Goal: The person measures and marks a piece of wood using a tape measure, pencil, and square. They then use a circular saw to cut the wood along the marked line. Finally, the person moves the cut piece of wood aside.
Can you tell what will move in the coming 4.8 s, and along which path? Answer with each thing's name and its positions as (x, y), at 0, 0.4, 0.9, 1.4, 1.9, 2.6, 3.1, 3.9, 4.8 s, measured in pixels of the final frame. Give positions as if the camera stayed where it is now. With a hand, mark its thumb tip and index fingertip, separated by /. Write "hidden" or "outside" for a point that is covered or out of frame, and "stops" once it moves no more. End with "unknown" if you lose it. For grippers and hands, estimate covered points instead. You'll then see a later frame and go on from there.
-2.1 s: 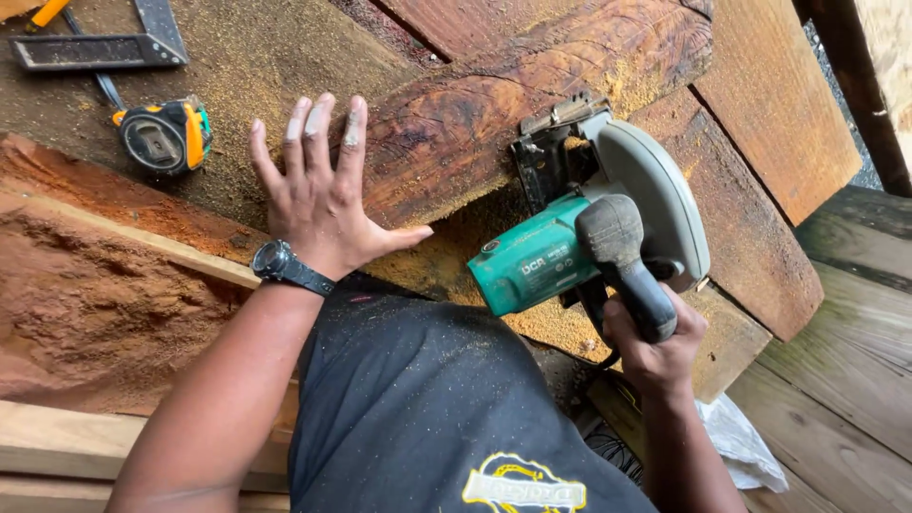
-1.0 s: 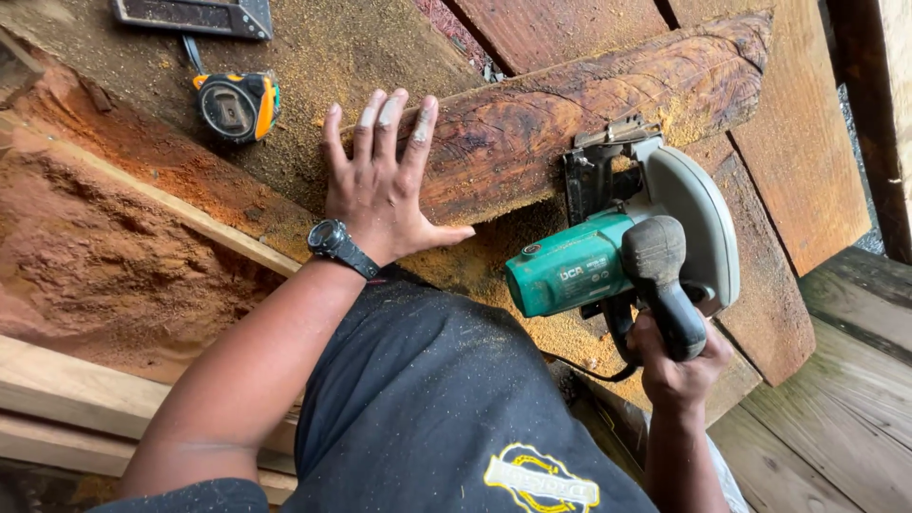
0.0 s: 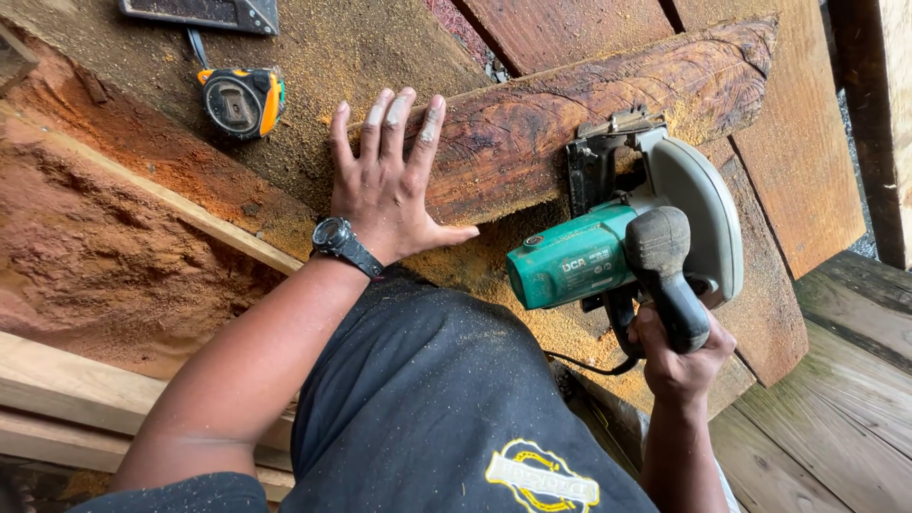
green and grey circular saw: (640, 238) (641, 233) (639, 223) (637, 215) (630, 211) (633, 200) (634, 191) (638, 168) (642, 91)
dark reddish rectangular wood block: (494, 150) (493, 147) (490, 147) (491, 149) (495, 141) (494, 134) (490, 131) (482, 126) (458, 114)
left hand: (482, 235)/(439, 98) (482, 235)/(438, 98) (481, 232)/(436, 97) (476, 239)/(437, 92) (516, 222)/(513, 77) (517, 265)/(510, 75) (521, 253)/(502, 74) (514, 220)/(492, 69) (482, 224)/(433, 8)
right hand: (644, 308)/(645, 322) (643, 303)/(644, 313) (643, 294)/(644, 309) (642, 285)/(643, 297) (631, 286)/(634, 293) (627, 275)/(633, 282) (629, 267)/(634, 273) (631, 242)/(635, 247) (638, 165)/(648, 148)

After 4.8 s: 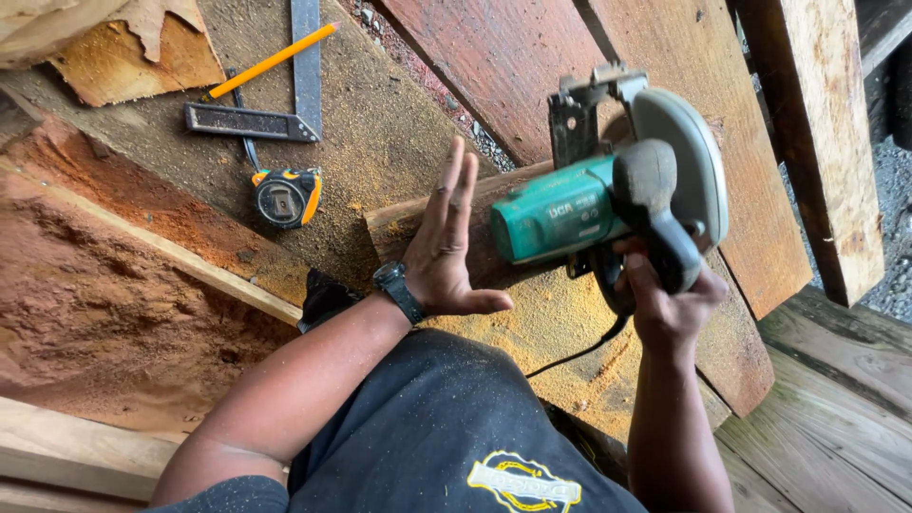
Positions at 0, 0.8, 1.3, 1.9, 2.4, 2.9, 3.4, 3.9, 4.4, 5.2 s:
green and grey circular saw: (624, 185) (716, 333) (688, 367) (684, 366) (672, 369) (660, 358) stops
dark reddish rectangular wood block: (487, 228) (516, 225) (460, 139) (452, 143) stops
short angled wood offcut: (679, 172) (679, 172) (679, 172) (685, 183) (601, 366) (234, 490) (177, 376) (17, 214) hidden hidden
black and orange tape measure: (286, 198) (286, 198) (286, 198) (286, 198) (286, 198) (286, 198) (286, 198) (286, 198) (286, 198) (628, 151)
left hand: (513, 323)/(472, 156) (524, 290)/(565, 193) (509, 198)/(498, 91) (638, 230)/(705, 143) (570, 380)/(590, 332) outside/(217, 434) (141, 356)/(194, 345) outside/(2, 224) (164, 321)/(116, 310) (365, 301)/(215, 183)
right hand: (629, 259)/(636, 246) (725, 380)/(718, 385) (693, 399)/(687, 402) (687, 402)/(691, 403) (698, 381)/(725, 403) (644, 362)/(674, 351) (527, 365)/(536, 346) (425, 381)/(445, 352) (348, 323)/(353, 302) (605, 167)/(651, 130)

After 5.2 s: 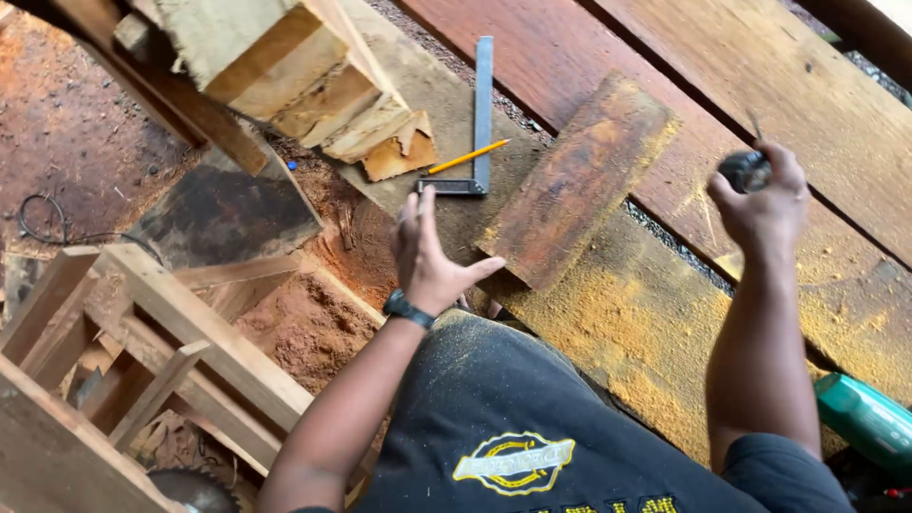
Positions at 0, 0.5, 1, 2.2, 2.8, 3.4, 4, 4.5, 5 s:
green and grey circular saw: (872, 442) (872, 442) (872, 442) (872, 442) (872, 442) (872, 442) (872, 442) (872, 442) outside
dark reddish rectangular wood block: (579, 180) (583, 169) (473, 220) (413, 250) (490, 129) outside outside (376, 9) (376, 9)
black and orange tape measure: (745, 172) (764, 223) stops
steel try square with black handle: (480, 150) (480, 150) (480, 150) (597, 241) (658, 299) (646, 304) (697, 359) (674, 324) (584, 220)
yellow-orange pencil: (467, 157) (467, 157) (467, 157) (553, 279) (665, 352) (645, 349) (664, 399) (609, 339) outside
left hand: (505, 265)/(428, 185) (607, 232)/(576, 133) (468, 257)/(454, 156) (436, 268)/(406, 198) (530, 162)/(494, 87) outside outside (604, 321)/(643, 283) (602, 301)/(581, 294)
right hand: (715, 181)/(754, 144) (698, 171)/(727, 138) (554, 178)/(555, 149) (580, 291)/(564, 271) (646, 353)/(637, 342) (630, 348)/(624, 322) (644, 383)/(645, 368) (633, 362)/(637, 341) (884, 497)/outside

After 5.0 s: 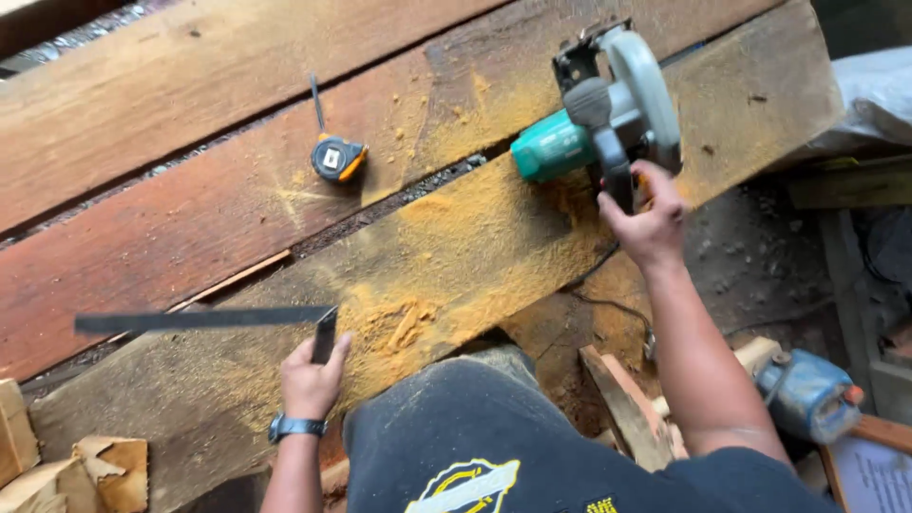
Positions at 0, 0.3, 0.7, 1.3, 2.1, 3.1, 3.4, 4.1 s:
green and grey circular saw: (606, 125) (596, 117) (681, 80) (745, 77) (770, 69) stops
black and orange tape measure: (338, 158) (338, 158) (338, 158) (333, 144) (591, 190) hidden hidden hidden
steel try square with black handle: (271, 316) (257, 341) (250, 351) (349, 118) (632, 172) hidden hidden hidden
yellow-orange pencil: (641, 185) (678, 169) (720, 149) (790, 117) (648, 176) hidden hidden hidden
long pale rough plank: (43, 17) (43, 17) (43, 17) (43, 17) (43, 17) hidden hidden outside
left hand: (351, 341)/(337, 356) (343, 348)/(332, 371) (330, 361)/(326, 380) (377, 159)/(356, 155) (588, 183)/(559, 120) (301, 148)/(252, 142) (300, 144)/(260, 143) (302, 154)/(255, 142)
right hand: (605, 195)/(634, 176) (598, 179)/(610, 174) (711, 113)/(753, 125) (758, 101)/(793, 102) (658, 181)/(671, 151) unknown

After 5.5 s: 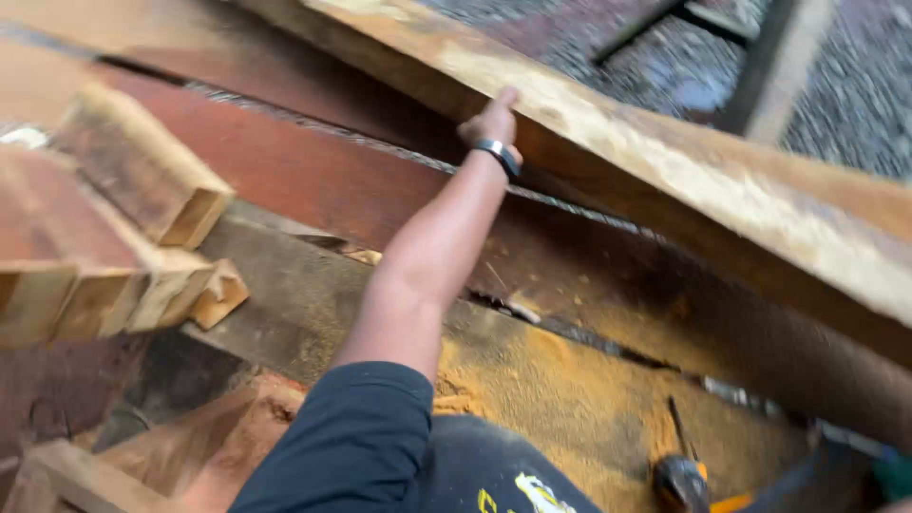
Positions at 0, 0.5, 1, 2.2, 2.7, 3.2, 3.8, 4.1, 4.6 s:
long pale rough plank: (613, 150) (517, 222) (349, 299) (445, 377) (408, 425) (400, 383) (473, 417) (497, 426) (497, 384)
left hand: (516, 102)/(479, 131) (340, 115)/(349, 108) (330, 179)/(297, 143) (454, 491)/(486, 466) (470, 492)/(493, 490) (501, 447)/(508, 445) (481, 478)/(534, 453) (520, 486)/(583, 434) (537, 468)/(583, 416)

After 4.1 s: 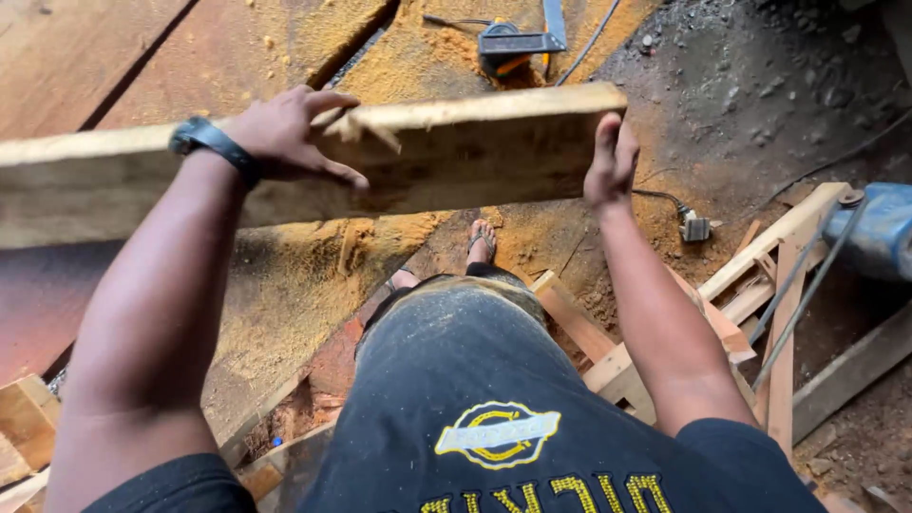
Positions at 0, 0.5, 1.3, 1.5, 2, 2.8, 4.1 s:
steel try square with black handle: (550, 29) (550, 29) (550, 29) (534, 15) outside outside outside
yellow-orange pencil: (549, 63) (549, 63) (549, 63) outside outside outside outside
left hand: (355, 184)/(357, 104) (382, 172)/(362, 103) (288, 254)/(253, 243) (305, 262)/(272, 250) (327, 271)/(297, 260) (400, 230)/(404, 224) (396, 246)/(398, 238)
right hand: (606, 121)/(589, 118) (616, 92)/(593, 131) outside (537, 5)/outside (514, 11)/(547, 15) outside (565, 18)/outside

